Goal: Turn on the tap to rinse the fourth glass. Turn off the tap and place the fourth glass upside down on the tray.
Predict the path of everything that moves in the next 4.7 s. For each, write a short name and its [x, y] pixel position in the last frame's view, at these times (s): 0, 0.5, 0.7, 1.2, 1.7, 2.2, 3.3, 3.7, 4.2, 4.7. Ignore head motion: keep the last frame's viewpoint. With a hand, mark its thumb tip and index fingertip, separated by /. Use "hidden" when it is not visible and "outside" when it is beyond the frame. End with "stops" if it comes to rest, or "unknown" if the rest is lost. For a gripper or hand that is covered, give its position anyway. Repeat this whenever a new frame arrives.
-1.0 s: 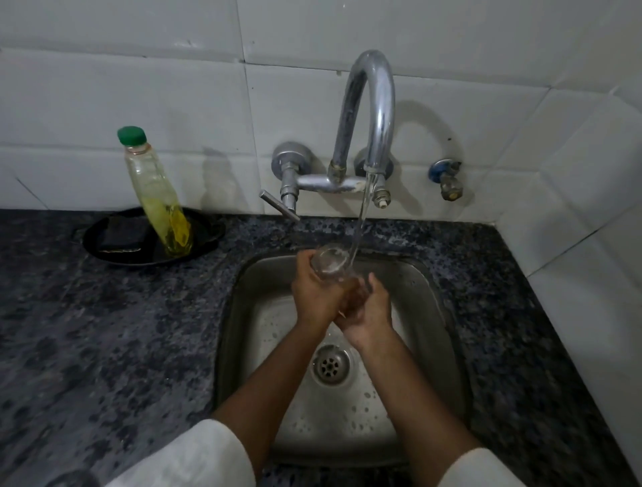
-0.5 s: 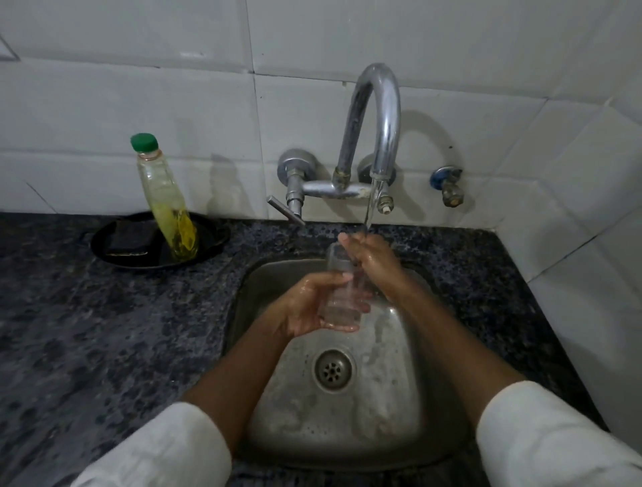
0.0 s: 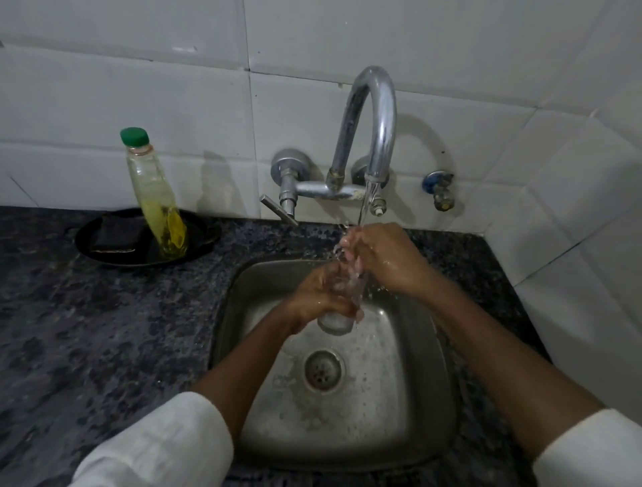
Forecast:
clear drinking glass: [341, 297] [340, 282] [345, 265] [349, 276] [339, 282] [350, 277] [347, 286] [283, 300] [243, 281] [259, 299]
left hand: [362, 310]/[362, 277] [357, 302]/[365, 272] [371, 290]/[350, 260] [368, 304]/[361, 276] [356, 303]/[364, 276] [363, 306]/[355, 285] [363, 298]/[357, 259] [302, 311]/[287, 276] [260, 290]/[249, 257] [292, 288]/[271, 239]
right hand: [341, 248]/[344, 263] [346, 253]/[342, 266] [348, 249]/[351, 267] [347, 242]/[352, 266] [342, 246]/[346, 267] [348, 245]/[355, 267] [348, 279]/[341, 285] [330, 265]/[328, 271] [281, 185]/[285, 223] [240, 325]/[247, 277]

